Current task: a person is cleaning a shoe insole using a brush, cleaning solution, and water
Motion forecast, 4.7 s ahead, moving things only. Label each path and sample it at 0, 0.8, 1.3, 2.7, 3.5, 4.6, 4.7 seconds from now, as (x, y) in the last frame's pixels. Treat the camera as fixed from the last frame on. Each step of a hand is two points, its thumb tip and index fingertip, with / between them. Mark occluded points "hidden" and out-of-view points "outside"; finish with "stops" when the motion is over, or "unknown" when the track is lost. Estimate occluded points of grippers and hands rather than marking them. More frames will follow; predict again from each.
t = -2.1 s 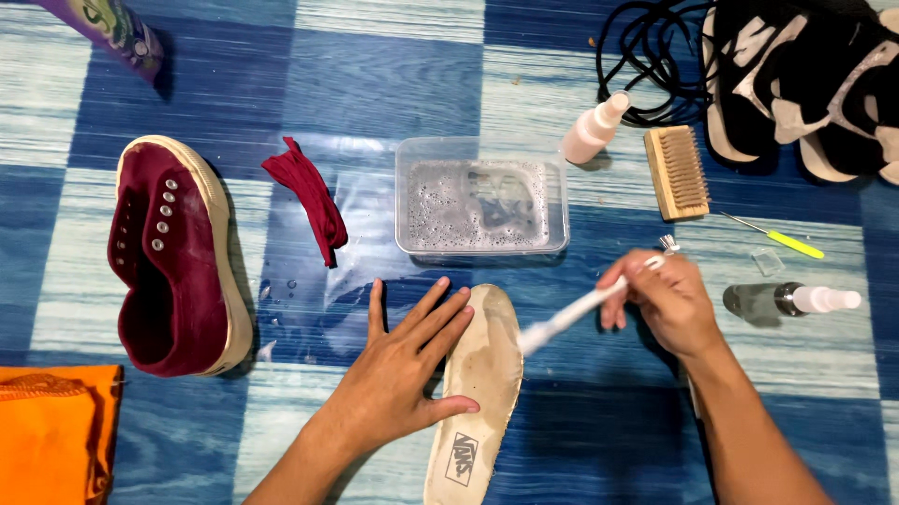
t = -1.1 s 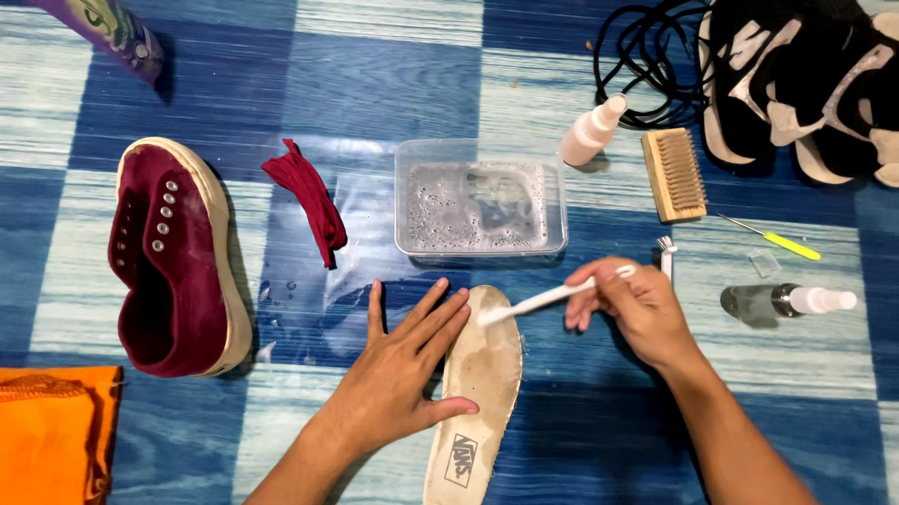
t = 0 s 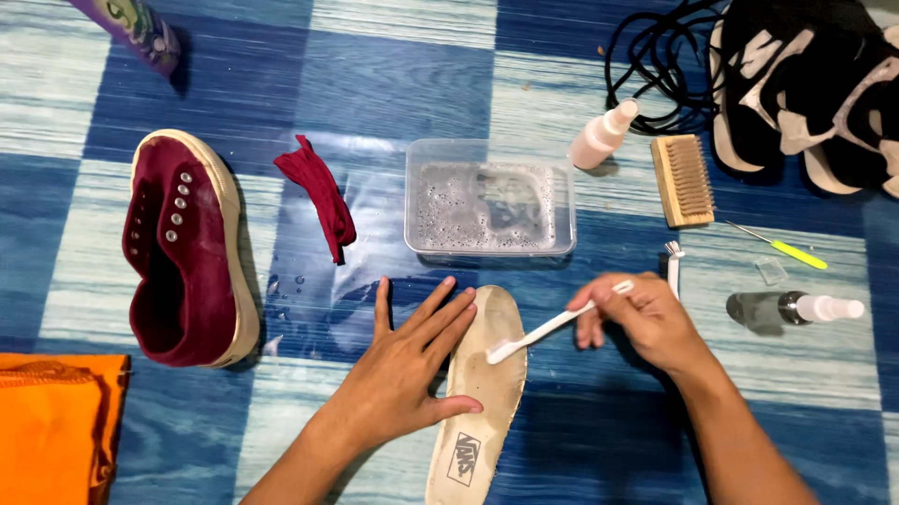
white toothbrush: (559, 323) (552, 324) (619, 278) (557, 311) (544, 310) (543, 335) (543, 314)
right hand: (599, 285)/(570, 300) (592, 289)/(567, 302) (657, 280)/(623, 287) (586, 304)/(564, 313) (583, 300)/(558, 303) (576, 309)/(554, 316) (575, 312)/(553, 317)

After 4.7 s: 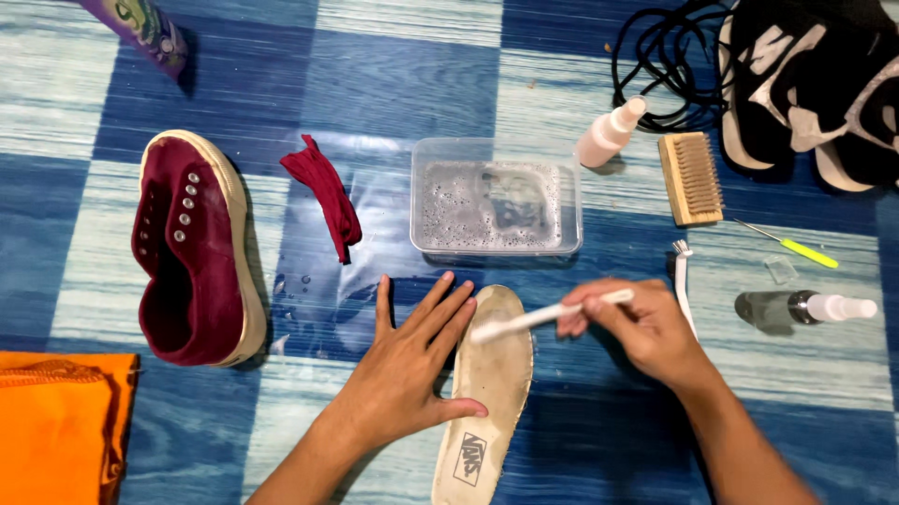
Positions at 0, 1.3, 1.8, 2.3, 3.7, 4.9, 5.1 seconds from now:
white toothbrush: (551, 313) (571, 294) (576, 300) (583, 315) (561, 299) (558, 292) (558, 292)
left hand: (489, 418)/(476, 298) (489, 419)/(477, 299) (491, 414)/(479, 298) (491, 402)/(477, 299) (492, 372)/(507, 356) (624, 216)/(634, 159) (470, 288)/(471, 263)
right hand: (582, 311)/(560, 316) (607, 286)/(583, 296) (616, 273)/(594, 285) (617, 279)/(594, 290) (600, 264)/(580, 278) (646, 303)/(662, 268) (782, 327)/(876, 327)

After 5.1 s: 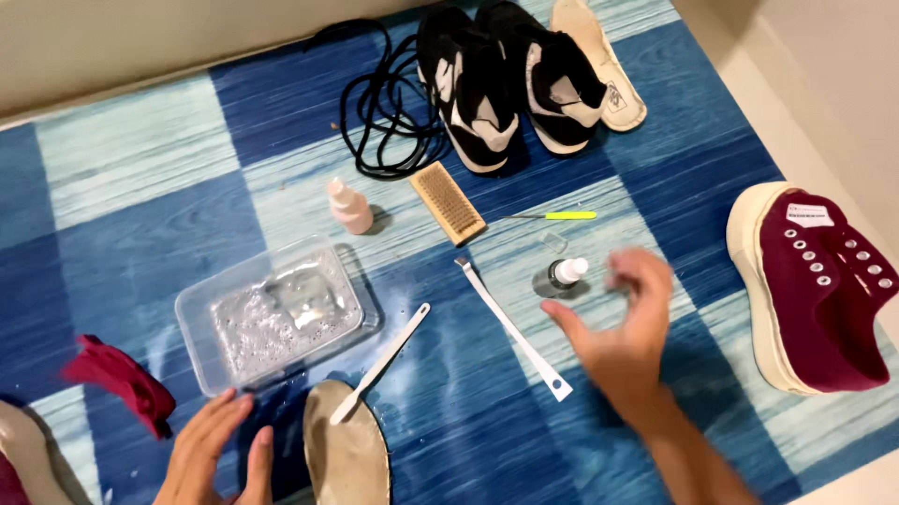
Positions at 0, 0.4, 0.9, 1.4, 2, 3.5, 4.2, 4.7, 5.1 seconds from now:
white toothbrush: (382, 362) (382, 362) (384, 359) (413, 376) (462, 356) (421, 403) (418, 402) (421, 391) (414, 378)
dark spray bottle with white nozzle: (562, 275) (464, 393) (182, 455) outside hidden hidden hidden hidden hidden
beige Vans insole: (351, 469) (351, 469) (351, 469) (351, 469) (357, 496) stops
left hand: (271, 417)/(256, 397) outside/(321, 449) (158, 458)/(193, 418) (196, 498)/(223, 447) (325, 494)/(324, 452) outside/(317, 437) outside/(324, 454) outside/(322, 454) outside/(317, 454)
right hand: (544, 310)/(600, 280) (447, 413)/(475, 341) (401, 378)/(376, 346) (413, 372)/(408, 362) (469, 351)/(468, 347) (404, 366)/(405, 386) (410, 369)/(405, 380) (416, 364)/(409, 378) (410, 374)/(407, 385)

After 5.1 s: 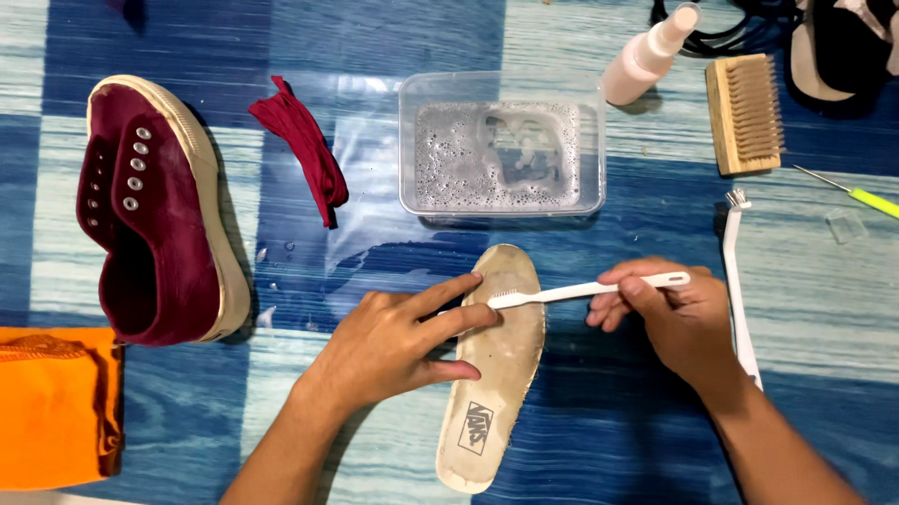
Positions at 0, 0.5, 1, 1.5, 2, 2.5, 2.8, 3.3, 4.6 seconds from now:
white toothbrush: (589, 289) (585, 306) (585, 314) (574, 334) (572, 322) (574, 321) (574, 297) (574, 297) (563, 310)
left hand: (483, 373)/(489, 316) (483, 373)/(490, 316) (483, 378)/(490, 323) (476, 385)/(484, 321) (475, 385)/(485, 323) (476, 374)/(482, 329) (475, 383)/(485, 322) (474, 380)/(485, 322) (467, 376)/(470, 314)
right hand: (618, 286)/(597, 295) (621, 286)/(598, 304) (623, 281)/(603, 293) (603, 296)/(587, 311) (599, 303)/(580, 315) (599, 302)/(579, 317) (598, 300)/(582, 312) (605, 296)/(580, 310) (608, 298)/(576, 305)

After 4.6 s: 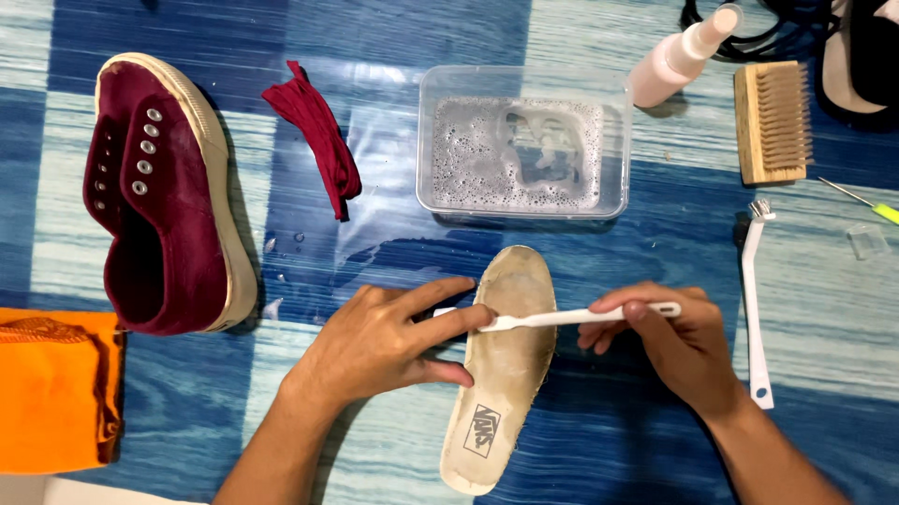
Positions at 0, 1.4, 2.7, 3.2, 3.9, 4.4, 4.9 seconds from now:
white toothbrush: (579, 316) (591, 291) (589, 300) (594, 303) (586, 308) (587, 297) (580, 319)
left hand: (478, 378)/(484, 315) (489, 378)/(482, 288) (490, 389)/(487, 297) stops
right hand: (627, 305)/(592, 310) (648, 290)/(614, 286) (632, 301)/(598, 311) (653, 290)/(618, 296) (644, 291)/(615, 300) (644, 286)/(613, 298) (639, 292)/(609, 300)

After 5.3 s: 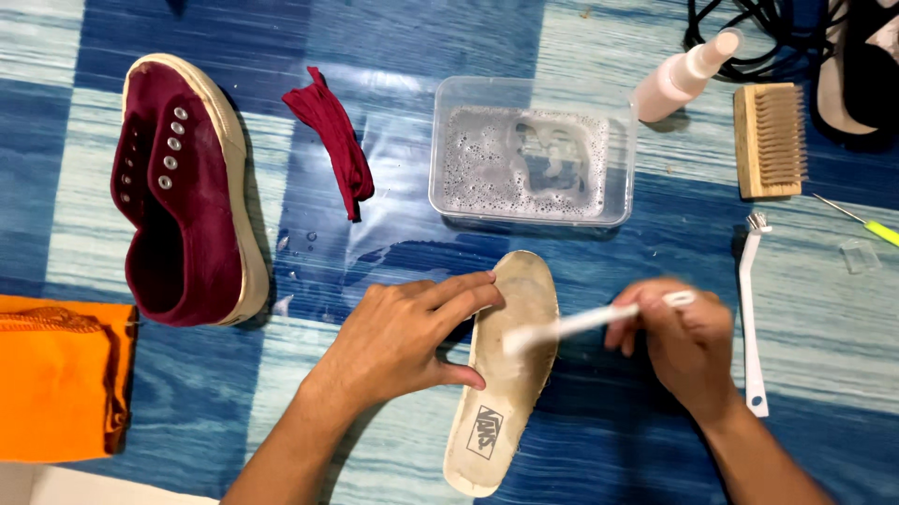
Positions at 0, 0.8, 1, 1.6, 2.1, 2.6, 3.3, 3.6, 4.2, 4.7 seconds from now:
white toothbrush: (597, 318) (686, 199) (652, 156) (638, 183) (577, 162) (645, 158) (610, 354) (596, 369) (604, 379) (623, 335)
beige Vans insole: (506, 372) (514, 365) (516, 358) (516, 360) (520, 352) (521, 340) (515, 341) (517, 339) stops
left hand: (493, 392)/(492, 300) (494, 386)/(494, 300) (491, 387)/(494, 298) (489, 417)/(499, 325) (499, 412)/(501, 313) (510, 382)/(500, 288) (499, 408)/(497, 317) (492, 408)/(499, 316) (505, 416)/(518, 344) (505, 414)/(520, 337)
right hand: (636, 305)/(609, 329) (746, 217)/(725, 204) (681, 178)/(668, 166) (683, 182)/(661, 172) (608, 181)/(591, 166) (672, 175)/(651, 169) (663, 345)/(641, 339) (650, 350)/(625, 354) (661, 347)/(633, 349) (661, 336)/(636, 342)

